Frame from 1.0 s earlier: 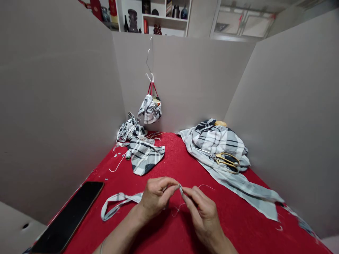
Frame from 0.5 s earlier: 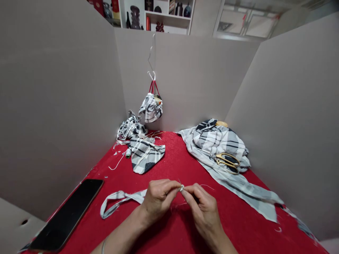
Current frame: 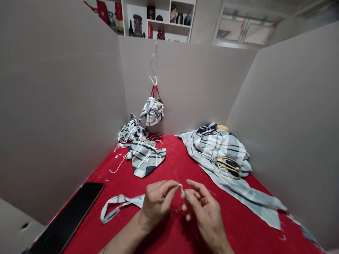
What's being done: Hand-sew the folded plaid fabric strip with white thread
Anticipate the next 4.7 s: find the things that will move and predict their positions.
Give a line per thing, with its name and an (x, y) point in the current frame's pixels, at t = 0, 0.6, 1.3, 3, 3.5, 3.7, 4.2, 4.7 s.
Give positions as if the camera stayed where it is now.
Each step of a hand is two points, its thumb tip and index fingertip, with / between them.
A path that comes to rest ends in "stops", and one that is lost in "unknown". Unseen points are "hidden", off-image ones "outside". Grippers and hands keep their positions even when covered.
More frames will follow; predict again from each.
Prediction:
folded plaid fabric strip: (138, 201) (138, 200) (138, 200) (124, 202) (126, 203) (127, 203) (129, 202) (130, 202)
sewing needle with white thread: (177, 179) (178, 182) (181, 186) (272, 169) (180, 190) (188, 181) (192, 175) (186, 209)
left hand: (177, 187)/(181, 188) (180, 190)/(183, 193) (180, 195)/(183, 196) (172, 188)/(172, 189) (175, 190)/(174, 191) (176, 191)/(175, 193) (177, 192)/(175, 193) (176, 189)/(175, 191)
right hand: (189, 190)/(188, 183) (191, 184)/(195, 194) (193, 179)/(192, 186) (271, 150)/(266, 151) (179, 197)/(180, 196) (189, 180)/(191, 185) (192, 172)/(195, 176) (186, 192)/(188, 197)

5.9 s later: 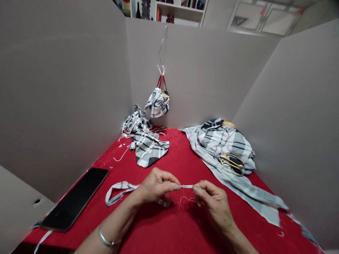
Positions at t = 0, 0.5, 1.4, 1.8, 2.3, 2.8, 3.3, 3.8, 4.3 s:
sewing needle with white thread: (189, 198) (196, 184) (183, 186) (181, 186) (182, 185) stops
left hand: (180, 186)/(180, 188) (181, 186)/(179, 188) (178, 179)/(178, 182) (178, 178)/(179, 182) (178, 180)/(179, 183) (178, 180)/(178, 183) (179, 181)/(181, 186) stops
right hand: (195, 188)/(195, 195) (193, 167)/(191, 164) (184, 196)/(179, 187) (184, 195)/(178, 187) (184, 195)/(178, 184) (185, 195)/(178, 186) (186, 194)/(178, 188) (188, 193)/(180, 189) (188, 195)/(181, 185)

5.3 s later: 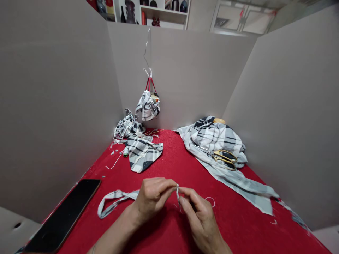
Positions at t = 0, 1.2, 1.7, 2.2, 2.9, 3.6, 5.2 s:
folded plaid fabric strip: (132, 195) (125, 196) (122, 198) (124, 196) (126, 195) (124, 196) (119, 198)
sewing needle with white thread: (178, 190) (166, 173) (167, 175) (172, 180) (169, 175) (168, 171) (287, 163)
left hand: (175, 188)/(178, 188) (171, 182)/(172, 187) (170, 184)/(172, 187) (168, 177)/(169, 181) (162, 170)/(164, 172) (171, 177)/(169, 180) (166, 179)/(164, 182)
right hand: (182, 199)/(175, 192) (187, 181)/(183, 173) (180, 185)/(176, 191) (183, 176)/(180, 181) (174, 182)/(171, 184) (190, 180)/(187, 188) (277, 150)/(278, 149)

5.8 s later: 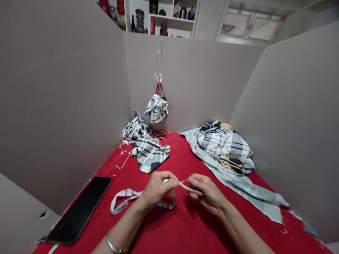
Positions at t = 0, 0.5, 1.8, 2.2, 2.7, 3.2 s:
sewing needle with white thread: (186, 181) (189, 178) (193, 199) (191, 199) (192, 198) (211, 193)
right hand: (188, 178)/(190, 185) (191, 175)/(193, 182) (200, 189)/(198, 194) (197, 187)/(198, 197) (196, 184)/(196, 191) (183, 201)/(180, 189)

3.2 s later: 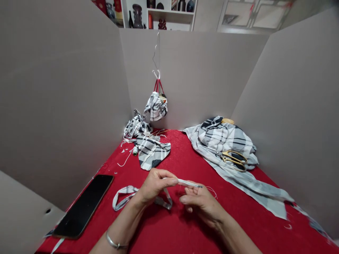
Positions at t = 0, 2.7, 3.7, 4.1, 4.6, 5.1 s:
sewing needle with white thread: (211, 190) hidden (176, 178) stops
left hand: (179, 180)/(178, 182) (175, 171)/(176, 171) (173, 172)/(175, 174) stops

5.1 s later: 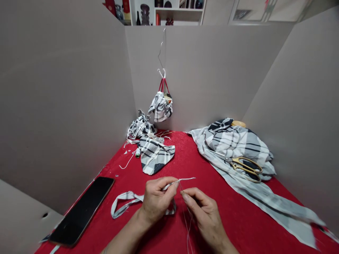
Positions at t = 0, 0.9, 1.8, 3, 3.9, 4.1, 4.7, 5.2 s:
sewing needle with white thread: (181, 187) (183, 190) (185, 181) (189, 184) (212, 200) (218, 205) (205, 171) (214, 169)
left hand: (176, 183)/(180, 183) (179, 185)/(182, 187) (184, 191)/(189, 192) (186, 193)/(187, 197) (181, 190)/(180, 194) (183, 193)/(183, 195) stops
right hand: (185, 195)/(179, 198) (187, 196)/(180, 187) (192, 189)/(193, 180) (194, 177)/(186, 185) unknown

